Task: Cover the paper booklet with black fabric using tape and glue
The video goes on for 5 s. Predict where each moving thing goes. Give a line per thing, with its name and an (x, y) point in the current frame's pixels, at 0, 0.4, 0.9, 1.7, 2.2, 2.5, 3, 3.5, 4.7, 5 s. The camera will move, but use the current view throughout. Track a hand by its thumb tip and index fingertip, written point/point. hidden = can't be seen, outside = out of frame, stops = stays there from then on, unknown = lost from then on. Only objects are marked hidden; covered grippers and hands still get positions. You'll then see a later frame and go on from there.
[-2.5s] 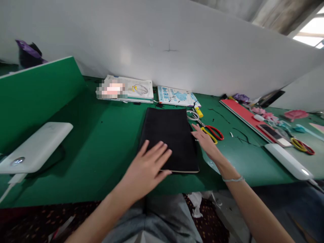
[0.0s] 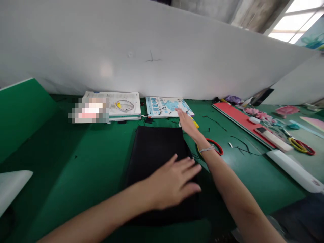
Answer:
booklet covered in black fabric: (160, 165) (159, 170) (151, 173) (154, 174) (150, 173) (118, 163) (116, 165) (113, 163) stops
left hand: (196, 187)/(199, 167) (155, 127)/(152, 128) (146, 131)/(141, 127) (148, 161)/(146, 146) (127, 156)/(113, 131) (99, 152)/(97, 133) (143, 206)/(145, 181) (133, 187)/(132, 189) (126, 192)/(142, 191) (134, 199)/(142, 203)
right hand: (177, 113)/(174, 110) (166, 123)/(164, 122) (181, 137)/(175, 131) (209, 193)/(202, 182) (183, 203)/(182, 179) (191, 199)/(194, 174) (163, 213)/(151, 209) (159, 214)/(146, 203) (154, 200)/(157, 195) (158, 193)/(157, 199)

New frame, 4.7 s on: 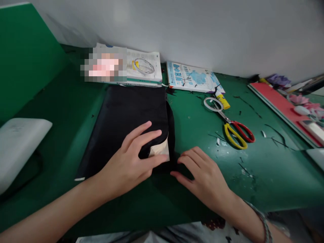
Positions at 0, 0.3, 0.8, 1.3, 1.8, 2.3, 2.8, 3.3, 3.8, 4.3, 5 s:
booklet covered in black fabric: (130, 126) (130, 127) (130, 127) (130, 127) (130, 128) (130, 127) (130, 127) (129, 128) (126, 128) (129, 131) (131, 133)
left hand: (146, 157)/(165, 159) (154, 166)/(161, 171) (153, 169)/(160, 171) (156, 170)/(159, 172) (156, 169)/(160, 171) (157, 170)/(158, 172) (158, 169)/(160, 172) (151, 163)/(173, 162) (147, 162)/(150, 129) (145, 55)/(152, 71) (152, 69)/(153, 90)
right hand: (174, 170)/(178, 167) (178, 165)/(177, 170) (182, 165)/(182, 174) (176, 163)/(176, 168) (181, 162)/(179, 169) (179, 155)/(181, 163) (181, 157)/(181, 165) (188, 147)/(183, 150) (163, 100)/(162, 119) unknown

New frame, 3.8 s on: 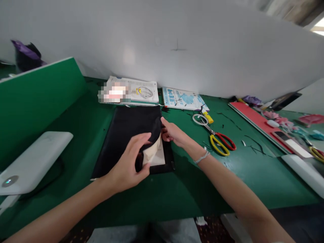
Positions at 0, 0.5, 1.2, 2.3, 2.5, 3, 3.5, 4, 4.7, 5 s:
booklet covered in black fabric: (133, 138) (133, 141) stops
left hand: (147, 163)/(150, 137) (147, 88)/(151, 97) (152, 95)/(152, 110) (154, 97)/(153, 110) (155, 98)/(154, 111) stops

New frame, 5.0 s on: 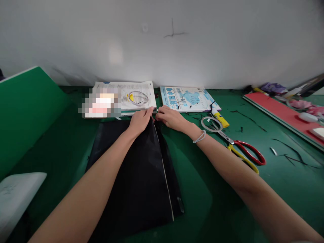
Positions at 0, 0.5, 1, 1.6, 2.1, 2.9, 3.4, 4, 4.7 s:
booklet covered in black fabric: (130, 169) (131, 169) (131, 169) (131, 169) (131, 170) (134, 171) (120, 168) (134, 169) (132, 171)
left hand: (153, 107)/(153, 122) (153, 107)/(154, 122) (153, 107)/(154, 123) (153, 107)/(153, 121) (153, 107)/(154, 123) (131, 95)/(130, 106) (104, 77)/(103, 92) (137, 99)/(134, 111) (144, 105)/(142, 117)
right hand: (160, 116)/(158, 121) (164, 117)/(160, 122) (164, 118)/(162, 120) (162, 121)/(157, 124) (165, 120)/(164, 119) (153, 129)/(150, 131) (133, 136)/(130, 125) (137, 135)/(139, 134) (159, 119)/(161, 121)

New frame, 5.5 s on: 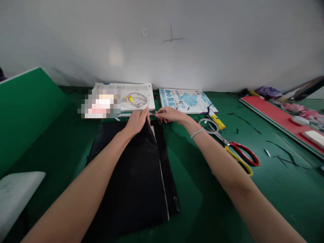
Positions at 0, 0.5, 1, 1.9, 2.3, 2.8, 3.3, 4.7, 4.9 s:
left hand: (148, 108)/(148, 122) (145, 107)/(146, 122) (145, 106)/(146, 122) (145, 106)/(146, 122) (145, 106)/(146, 122) (145, 106)/(145, 121) (133, 97)/(136, 118) (118, 95)/(125, 113) (118, 98)/(124, 113)
right hand: (155, 115)/(157, 118) (159, 121)/(151, 119) (155, 119)/(150, 121) (157, 120)/(150, 121) (151, 120)/(149, 120) (151, 119)/(149, 120) (151, 119)/(147, 121) (179, 221)/(181, 222) (181, 215)/(176, 218)

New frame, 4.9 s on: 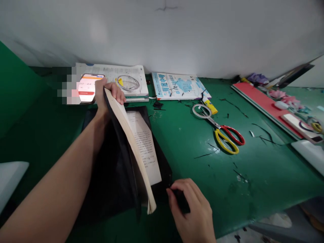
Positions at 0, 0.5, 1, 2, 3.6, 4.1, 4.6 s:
booklet covered in black fabric: (123, 155) (123, 155) (123, 155) (122, 155) (103, 159) (143, 158) (151, 172)
right hand: (175, 189)/(171, 192) (170, 190)/(166, 188) (162, 199)/(152, 199) (160, 219)/(147, 202) (145, 133)/(150, 139) (200, 134)/(202, 138) (204, 144)/(211, 134)

